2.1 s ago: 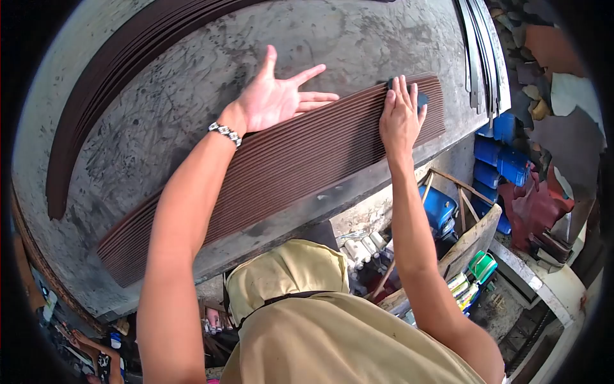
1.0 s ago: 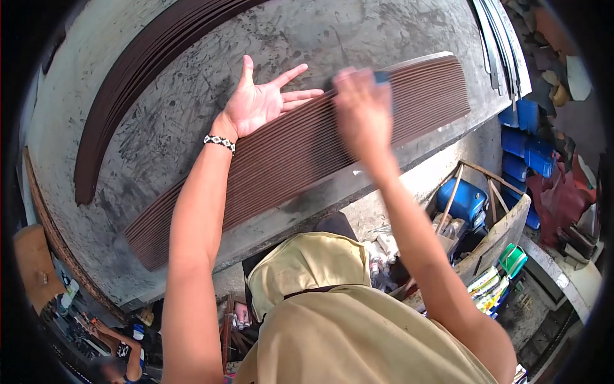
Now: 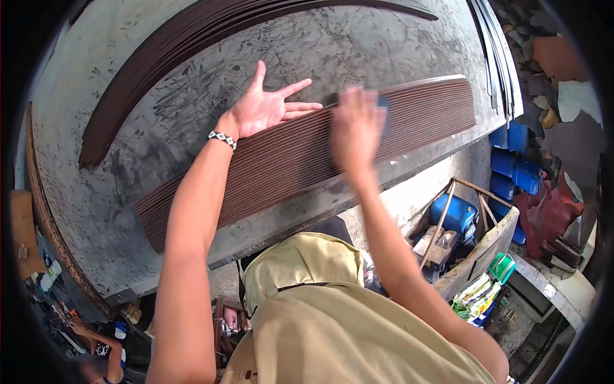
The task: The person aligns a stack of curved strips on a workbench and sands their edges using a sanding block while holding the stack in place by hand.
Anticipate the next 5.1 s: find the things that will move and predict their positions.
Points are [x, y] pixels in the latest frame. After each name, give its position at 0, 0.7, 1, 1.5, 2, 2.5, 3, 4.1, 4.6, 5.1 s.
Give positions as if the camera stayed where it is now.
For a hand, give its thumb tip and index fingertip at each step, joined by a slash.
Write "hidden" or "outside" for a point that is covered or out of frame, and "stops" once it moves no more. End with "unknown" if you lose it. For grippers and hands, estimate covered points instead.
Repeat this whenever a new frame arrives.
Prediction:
wide stack of brown strips: [312, 149] [295, 158] [305, 154] [317, 145] [275, 164] [239, 179] [245, 182] [218, 188] [213, 193] [236, 190]
dark blue sanding block: [372, 111] [388, 108] [370, 111] [299, 126] [331, 119] [315, 139] [279, 145] [170, 185] [162, 196] [272, 169]
left hand: [257, 58]/[312, 83] [254, 61]/[310, 82] [249, 61]/[309, 82] [196, 88]/[256, 101] [199, 86]/[261, 101] [133, 133]/[185, 138] [139, 130]/[185, 134] [104, 172]/[141, 164] [99, 176]/[137, 165] [162, 195]/[158, 175]
right hand: [335, 112]/[347, 92] [351, 108]/[359, 92] [344, 112]/[350, 94] [266, 146]/[266, 121] [317, 115]/[326, 99] [302, 133]/[312, 115] [265, 140]/[271, 120] [167, 198]/[160, 176] [155, 213]/[149, 190] [259, 171]/[260, 148]

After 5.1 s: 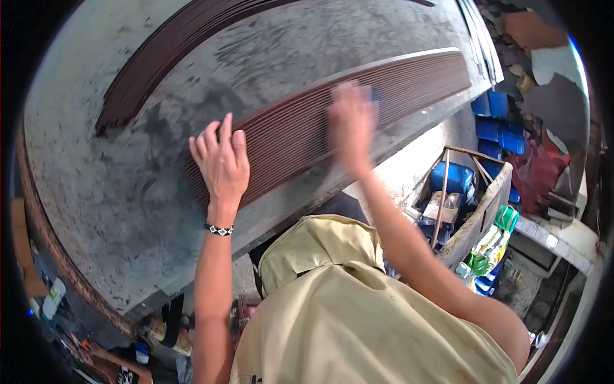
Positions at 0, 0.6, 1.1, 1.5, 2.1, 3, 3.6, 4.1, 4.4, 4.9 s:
wide stack of brown strips: [331, 120] [392, 93] [433, 81] [434, 90] [423, 93] [405, 103] [419, 92] [421, 91] [402, 100] [374, 108]
dark blue sanding block: [360, 103] [457, 84] [490, 82] [490, 82] [476, 77] [451, 84] [430, 91] [434, 92] [439, 86] [439, 85]
left hand: [239, 133]/[226, 118] [383, 80]/[361, 54] [424, 98]/[407, 62] [418, 117]/[417, 76] [420, 115]/[414, 76] [418, 115]/[409, 77] [411, 110]/[410, 72] [415, 111]/[413, 71] [417, 112]/[409, 71] [344, 145]/[327, 99]
right hand: [332, 113]/[335, 91] [478, 103]/[479, 100] [459, 56]/[464, 46] [451, 77]/[448, 64] [471, 76]/[475, 71] [438, 92]/[439, 78] [417, 108]/[418, 88] [430, 113]/[430, 93] [427, 99]/[431, 82] [424, 92]/[429, 74]

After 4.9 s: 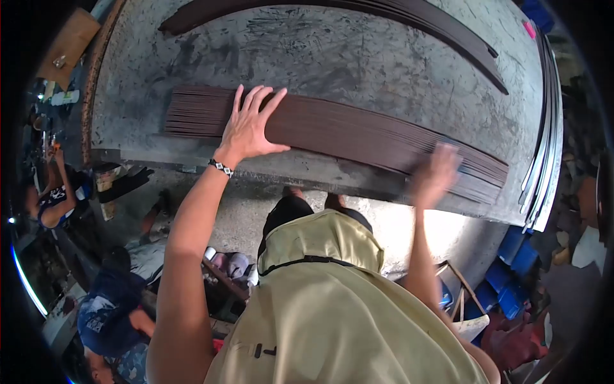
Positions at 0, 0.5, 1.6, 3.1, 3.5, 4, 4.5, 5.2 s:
wide stack of brown strips: [336, 130] [298, 121] [383, 142] [402, 125] [377, 119] [331, 106] [389, 121] [452, 138]
dark blue sanding block: [444, 163] [452, 177] [525, 199] [508, 137] stops
left hand: [285, 144]/[284, 89] [289, 146]/[280, 88] [306, 148]/[313, 91] [432, 161]/[449, 112] [290, 71]/[277, 63] [223, 154]/[208, 101] [242, 143]/[219, 83] [435, 164]/[462, 121]
right hand: [425, 162]/[438, 143] [447, 163]/[458, 156] [522, 195]/[531, 191] [478, 191]/[502, 158] [397, 172]/[415, 119] [326, 134]/[331, 77] [409, 156]/[448, 140] [536, 177]/[541, 178]

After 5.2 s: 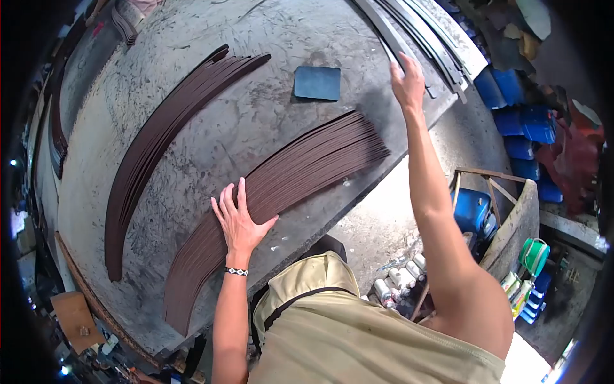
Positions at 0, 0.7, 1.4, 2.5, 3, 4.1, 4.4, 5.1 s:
wide stack of brown strips: [254, 192] [217, 236] [182, 280] [196, 263] [212, 240] [181, 281] [177, 289] [177, 291]
dark blue sanding block: [317, 84] [326, 118] [269, 202] [260, 223] [260, 223] [192, 298] [209, 266] [242, 223]
left hand: [273, 218]/[239, 177] [197, 254]/[170, 251] [158, 327]/[156, 314] [193, 300]/[158, 286] [196, 297]/[161, 283] [192, 311]/[157, 302] stops
right hand: [390, 63]/[399, 52] [317, 115]/[305, 94] [256, 207]/[256, 186] [178, 258]/[186, 242] [339, 109]/[353, 111] [194, 313]/[179, 308] [201, 277]/[186, 270] [224, 238]/[213, 224]

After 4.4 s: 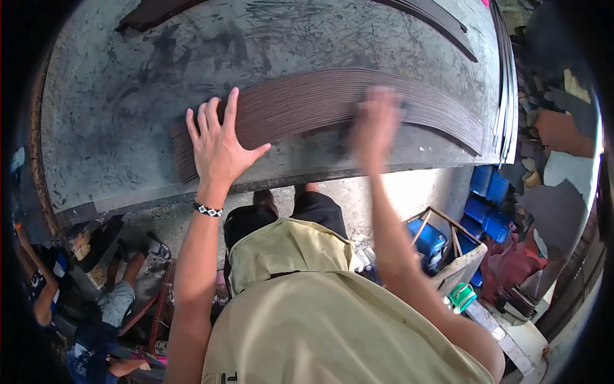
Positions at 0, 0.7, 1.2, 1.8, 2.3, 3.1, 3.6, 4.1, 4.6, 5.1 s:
wide stack of brown strips: [328, 97] [320, 98] [334, 98] [367, 94] [350, 95] [344, 97] [328, 99] [312, 102] [303, 105] [294, 108]
dark blue sanding block: [382, 113] [429, 114] [371, 94] [340, 90] [415, 120] [420, 126] [389, 111] [268, 132] [252, 145] [364, 119]
left hand: [263, 143]/[235, 84] [261, 145]/[235, 89] [261, 143]/[228, 91] [264, 144]/[234, 93] [265, 141]/[230, 89] [266, 143]/[227, 91] [267, 143]/[224, 91] [216, 169]/[188, 113] unknown
right hand: [348, 115]/[352, 92] [394, 107]/[401, 89] [339, 91]/[352, 71] [312, 104]/[315, 77] [381, 122]/[387, 101] [398, 121]/[409, 103] [364, 107]/[374, 88] [237, 156]/[233, 130] [231, 176]/[221, 149] [338, 126]/[344, 103]

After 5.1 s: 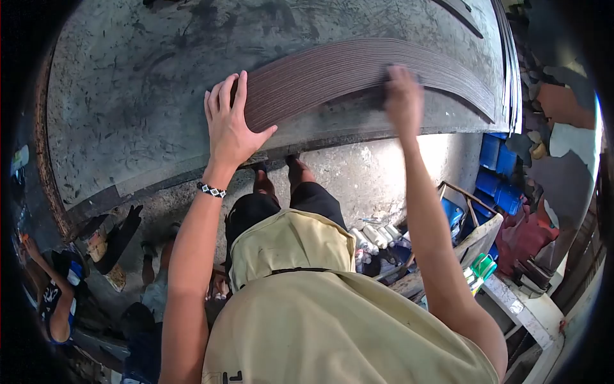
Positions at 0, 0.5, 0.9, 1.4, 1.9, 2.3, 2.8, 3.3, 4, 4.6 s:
wide stack of brown strips: [355, 65] [384, 64] [376, 64] [350, 67] [333, 68] [327, 70] [327, 67] [326, 67] [331, 60] [338, 59]
dark blue sanding block: [402, 84] [428, 81] [403, 70] [256, 136] [321, 98] [332, 99] [341, 89] [265, 118] [311, 81] [332, 64]
left hand: [269, 125]/[246, 72] [269, 125]/[250, 69] [275, 130]/[240, 70] [251, 138]/[211, 93] [263, 136]/[212, 90] [264, 138]/[212, 91] [262, 135]/[210, 89] [260, 140]/[203, 82] [246, 137]/[221, 77] [251, 140]/[212, 70]
right hand: [382, 88]/[385, 68] [391, 80]/[398, 62] [386, 68]/[386, 55] [249, 162]/[231, 146] [312, 115]/[298, 97] [326, 111]/[316, 93] [301, 110]/[299, 87] [242, 136]/[238, 115] [294, 85]/[293, 64] [314, 70]/[313, 48]

